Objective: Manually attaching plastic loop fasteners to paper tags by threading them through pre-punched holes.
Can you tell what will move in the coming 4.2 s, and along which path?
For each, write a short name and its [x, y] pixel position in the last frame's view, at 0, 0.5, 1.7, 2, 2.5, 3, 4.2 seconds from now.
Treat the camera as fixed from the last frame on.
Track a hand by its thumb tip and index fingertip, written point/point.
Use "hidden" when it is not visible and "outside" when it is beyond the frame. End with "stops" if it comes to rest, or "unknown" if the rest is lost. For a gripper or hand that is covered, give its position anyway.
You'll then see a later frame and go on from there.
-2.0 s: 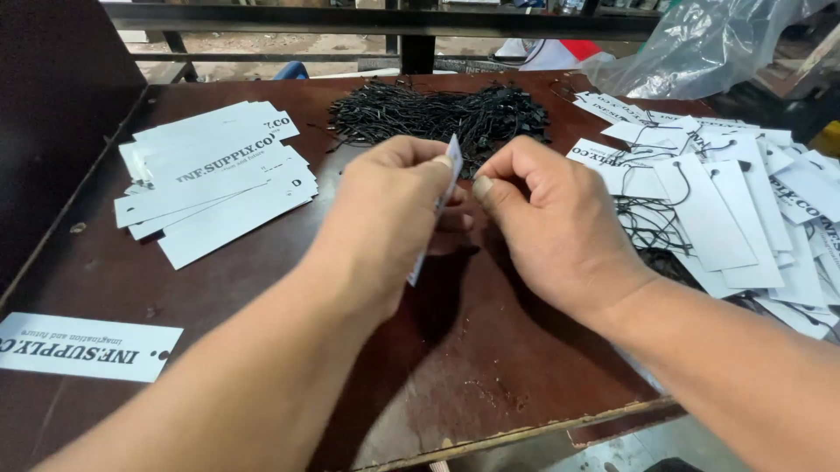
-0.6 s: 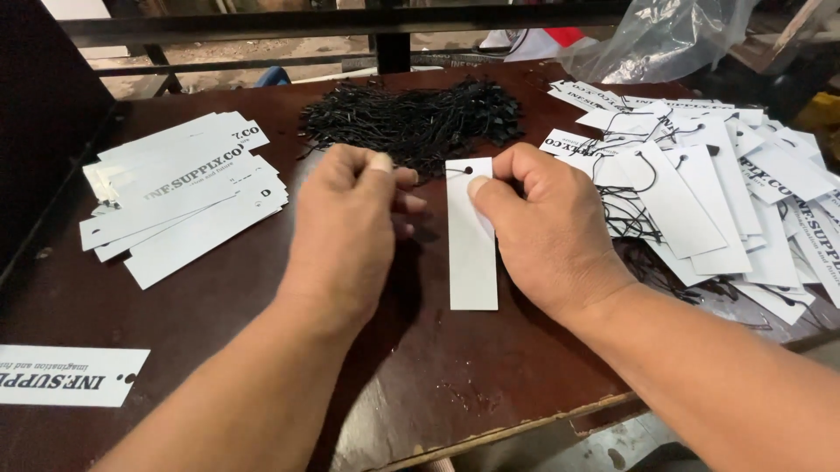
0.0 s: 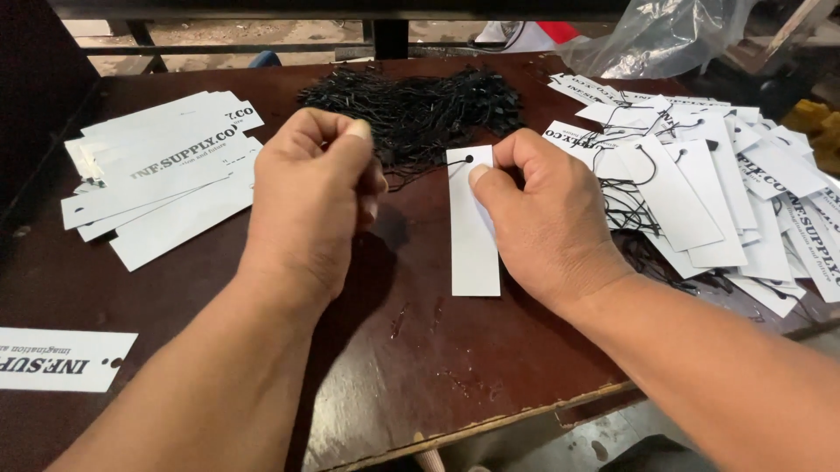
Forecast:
white paper hang tag: [474, 223] [496, 217] [708, 111] [707, 123] [705, 148] stops
black loop fastener: [437, 167] [466, 154] [686, 76] [675, 94] [656, 128] stops
left hand: [365, 132]/[355, 148] [405, 156]/[386, 189] [461, 231]/[481, 243] [413, 177]/[432, 190] [388, 174]/[407, 183] [401, 188]/[415, 187] [450, 161]/[457, 166]
right hand: [485, 172]/[499, 196] [515, 172]/[527, 193] [727, 62]/[738, 40] [690, 66]/[680, 46] [476, 173]/[472, 171] [480, 165]/[488, 177] [483, 175]/[480, 172]

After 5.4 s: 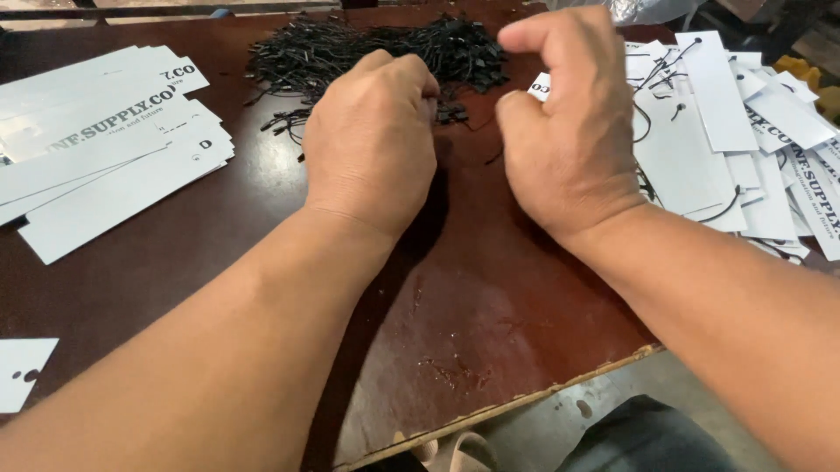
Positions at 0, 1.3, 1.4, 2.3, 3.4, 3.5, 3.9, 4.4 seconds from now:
black loop fastener: hidden hidden [476, 101] [488, 118] [447, 121] [444, 119] hidden hidden
left hand: [407, 116]/[427, 110] [465, 89]/[470, 60] [466, 105]/[472, 102] [428, 104]/[447, 97] [427, 119]/[446, 78] [427, 111]/[444, 78] [435, 103]/[451, 78] [432, 111]/[439, 111]
right hand: [529, 102]/[512, 49] [484, 99]/[496, 121] [485, 82]/[500, 112] [509, 84]/[508, 117] [464, 117]/[461, 118] [455, 124]/[459, 122] [453, 128]/[465, 135] [464, 108]/[480, 119]

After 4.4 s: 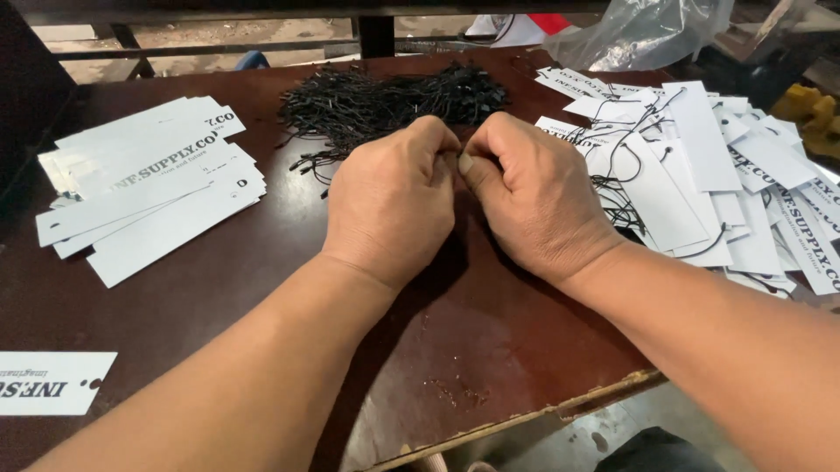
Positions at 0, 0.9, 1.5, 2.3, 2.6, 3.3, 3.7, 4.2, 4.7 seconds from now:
white paper hang tag: [126, 205] [172, 186] [181, 176] [170, 184] [154, 195] [146, 190] [136, 171] [121, 119] [363, 162]
left hand: [440, 163]/[445, 161] [171, 187]/[160, 183] [165, 189]/[164, 195] [182, 195]/[148, 189] [172, 178]/[144, 178] [160, 196]/[148, 168] [140, 155]/[123, 169] [69, 113]/[74, 66] [332, 169]/[339, 151]

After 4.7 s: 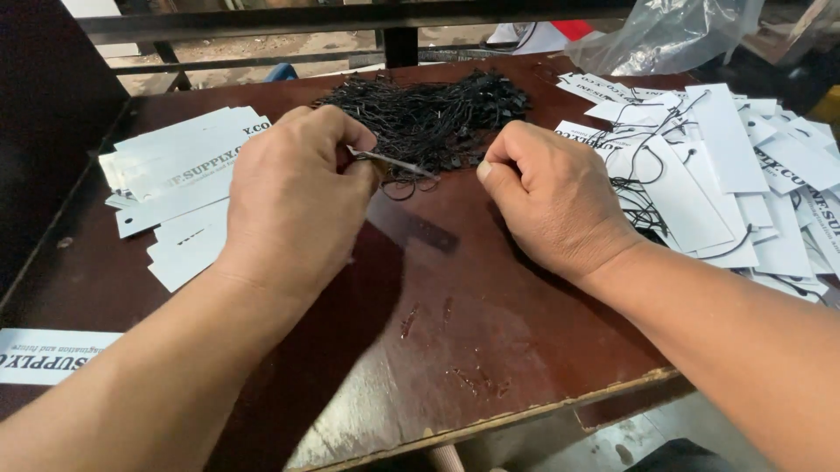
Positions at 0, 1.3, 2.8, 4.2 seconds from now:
white paper hang tag: [391, 163] [458, 227] [505, 234] [514, 183]
left hand: [361, 170]/[368, 154] [451, 219]/[488, 179] [462, 168]/[458, 173] [397, 130]/[435, 125]
right hand: [495, 165]/[503, 181] [484, 173]/[496, 182] [496, 180]/[495, 197] [535, 144]/[547, 155]

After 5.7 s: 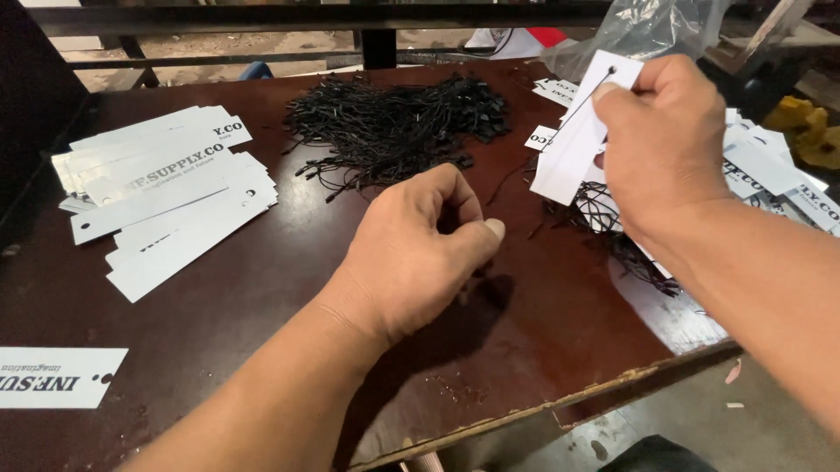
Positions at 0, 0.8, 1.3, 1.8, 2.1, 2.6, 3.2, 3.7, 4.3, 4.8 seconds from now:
white paper hang tag: [581, 128] [614, 147] [635, 159] stops
black loop fastener: [574, 114] [606, 139] [627, 155] stops
black loop fastener: hidden hidden hidden hidden hidden [469, 181] [515, 158] [566, 132] [505, 156] [461, 174]
left hand: [492, 228]/[465, 239] [482, 207]/[468, 219] [425, 188]/[422, 205] [431, 194]/[428, 213] [431, 197]/[434, 214] [429, 198]/[432, 214] [434, 201]/[442, 155] [438, 180]/[437, 188] [441, 182]/[442, 186] [448, 176]/[440, 177]
right hand: [607, 95]/[621, 98] [595, 101]/[580, 79] [484, 180]/[471, 171] [479, 180]/[479, 176] [474, 179]/[473, 166] [490, 177]/[499, 190] [492, 169]/[497, 178] [559, 133]/[541, 126] [485, 174]/[498, 191] [472, 190]/[464, 145]

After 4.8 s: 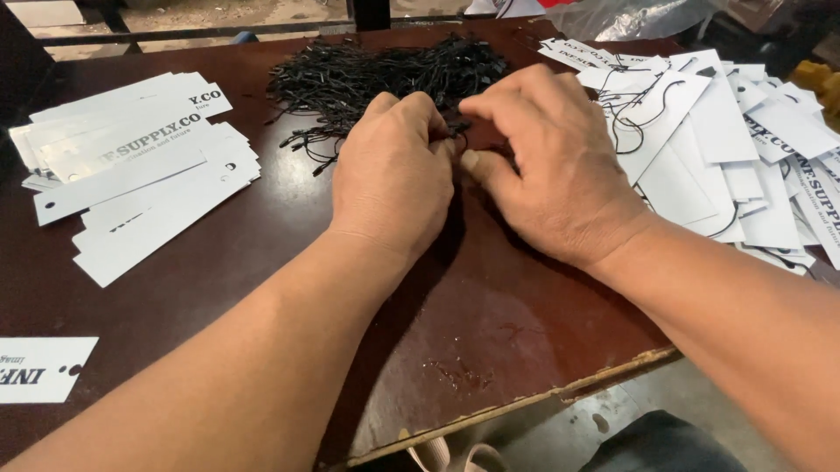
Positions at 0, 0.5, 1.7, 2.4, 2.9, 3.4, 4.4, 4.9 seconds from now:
left hand: [448, 144]/[438, 146] [455, 143]/[444, 153] [443, 143]/[461, 132] [464, 136]/[471, 112] [441, 124]/[448, 141] [419, 111]/[428, 130] [411, 86]/[425, 115] unknown
right hand: [474, 158]/[465, 107] [484, 161]/[462, 115] [488, 147]/[476, 124] [478, 155]/[492, 159] [498, 147]/[501, 159] [495, 150]/[496, 160] [483, 144]/[491, 155] [486, 139]/[492, 160]

